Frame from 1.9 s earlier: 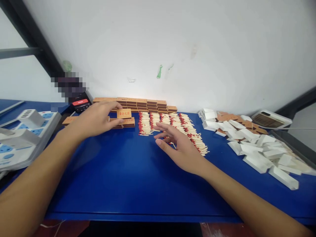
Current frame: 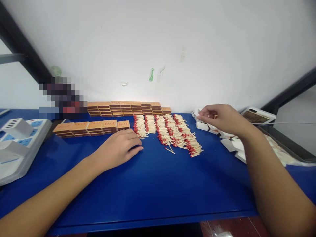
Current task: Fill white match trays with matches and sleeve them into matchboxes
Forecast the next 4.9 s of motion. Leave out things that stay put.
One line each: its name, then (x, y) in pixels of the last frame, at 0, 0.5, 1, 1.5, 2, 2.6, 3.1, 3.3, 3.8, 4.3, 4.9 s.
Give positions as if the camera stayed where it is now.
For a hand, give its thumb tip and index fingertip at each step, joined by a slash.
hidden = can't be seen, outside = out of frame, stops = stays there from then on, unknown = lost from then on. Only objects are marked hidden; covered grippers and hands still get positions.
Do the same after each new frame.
white match tray: (198, 113) (165, 167) (158, 167) (153, 156) stops
red-tipped match: (170, 151) (170, 151) (170, 151) (170, 151) (169, 153) (155, 159) hidden hidden hidden hidden hidden
red-tipped match: (171, 148) (171, 148) (171, 148) (171, 148) (171, 148) (170, 148) (169, 148) (168, 148) (161, 150) (155, 161) hidden
left hand: (144, 148)/(142, 148) (150, 156)/(153, 148) (157, 181)/(151, 162) (152, 165)/(149, 154) (150, 164)/(148, 152) (152, 164)/(150, 156) (151, 163)/(149, 154) (151, 162)/(149, 153) stops
right hand: (195, 119)/(200, 122) (173, 145)/(163, 151) (168, 173)/(162, 163) (175, 150)/(179, 150) (174, 153)/(179, 156) (160, 159)/(162, 162) (169, 147)/(175, 150) (172, 149)/(176, 154) (165, 151)/(167, 154) (162, 154)/(162, 156) (167, 150)/(171, 153)

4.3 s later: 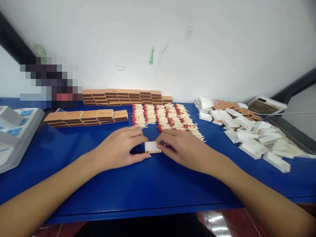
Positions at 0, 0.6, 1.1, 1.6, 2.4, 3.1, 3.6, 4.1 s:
white match tray: (153, 147) (151, 146) (152, 146) (151, 145) (145, 136) (148, 141) (151, 145) (151, 145)
red-tipped match: hidden (161, 138) (152, 150) hidden hidden hidden hidden hidden
red-tipped match: hidden hidden hidden hidden (158, 140) (155, 138) (152, 148) hidden
left hand: (149, 153)/(147, 145) (148, 152)/(146, 144) (149, 152)/(147, 145) (148, 152)/(146, 144) (142, 141)/(140, 134) (146, 147)/(143, 139) (148, 150)/(145, 143) (148, 151)/(146, 142)
right hand: (161, 144)/(161, 147) (167, 141)/(170, 144) (160, 146)/(160, 148) (160, 143)/(159, 145) (163, 138)/(163, 141) (160, 136)/(161, 139) (157, 142)/(157, 143) (171, 131)/(170, 134)

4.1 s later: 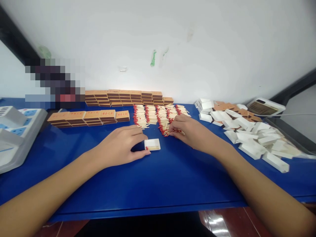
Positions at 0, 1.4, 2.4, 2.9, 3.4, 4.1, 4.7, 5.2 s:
white match tray: (153, 145) (154, 146) (149, 138) (152, 144) (152, 145) (154, 145) (155, 146) (156, 148)
small bunch of red-tipped matches: (168, 132) (153, 144) hidden hidden hidden hidden hidden hidden
small bunch of red-tipped matches: hidden hidden hidden (166, 132) (165, 134) (154, 144) (155, 145) (155, 148)
right hand: (172, 131)/(171, 134) (155, 141)/(158, 142) (173, 125)/(172, 129) (168, 132)/(167, 135) (166, 133)/(169, 136) (157, 142)/(159, 145) (162, 144)/(164, 147) (159, 146)/(161, 147)

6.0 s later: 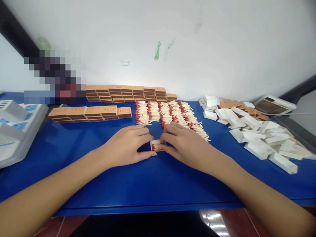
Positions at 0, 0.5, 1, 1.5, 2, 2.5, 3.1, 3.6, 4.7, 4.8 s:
white match tray: (158, 145) (158, 145) (158, 146) (157, 142) (157, 143) (157, 142) (157, 143) (155, 138) (156, 138) (157, 140)
red-tipped match: hidden hidden hidden hidden hidden (164, 133) (165, 139) (166, 143) (167, 133) (158, 140)
left hand: (156, 152)/(151, 145) (156, 152)/(152, 144) (156, 152)/(151, 144) (154, 150)/(151, 141) (154, 150)/(152, 141) (155, 148)/(151, 140) (156, 149)/(149, 143) (153, 145)/(149, 137) (154, 146)/(150, 137) (154, 147)/(150, 139)
right hand: (159, 144)/(163, 145) (159, 144)/(161, 145) (160, 145)/(158, 148) (177, 126)/(176, 128) (175, 126)/(175, 131) (167, 132)/(168, 135) (159, 139)/(161, 140) (170, 145)/(173, 146) (171, 131)/(172, 134) (166, 137)/(166, 139)

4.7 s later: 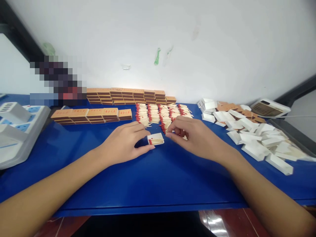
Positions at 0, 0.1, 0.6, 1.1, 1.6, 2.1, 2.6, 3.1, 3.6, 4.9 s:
red-tipped match: (166, 134) (157, 142) (156, 143) hidden hidden hidden hidden hidden hidden hidden
small bunch of red-tipped matches: hidden hidden hidden hidden hidden hidden (169, 134) (168, 134) (168, 133) (156, 143)
right hand: (170, 133)/(171, 135) (166, 139)/(165, 140) (161, 141)/(162, 143) (175, 127)/(174, 130) (172, 131)/(170, 133) (171, 131)/(171, 134) (171, 132)/(173, 134) (170, 132)/(173, 135) (170, 133)/(172, 135) (159, 141)/(159, 144)

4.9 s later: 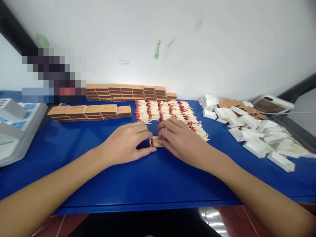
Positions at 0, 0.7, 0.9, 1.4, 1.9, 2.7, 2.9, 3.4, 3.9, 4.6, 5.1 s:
small bunch of red-tipped matches: hidden hidden (167, 124) (169, 123) (156, 139) (155, 139) (155, 139) (155, 139) (156, 139) (157, 138) (156, 140)
right hand: (159, 139)/(159, 142) (171, 123)/(165, 122) (169, 122)/(167, 124) (169, 124)/(168, 128) (157, 139)/(158, 141) (155, 138)/(156, 141) (155, 138)/(156, 141) (154, 139)/(155, 141) (157, 138)/(155, 140) (158, 137)/(157, 139) (157, 140)/(156, 143)

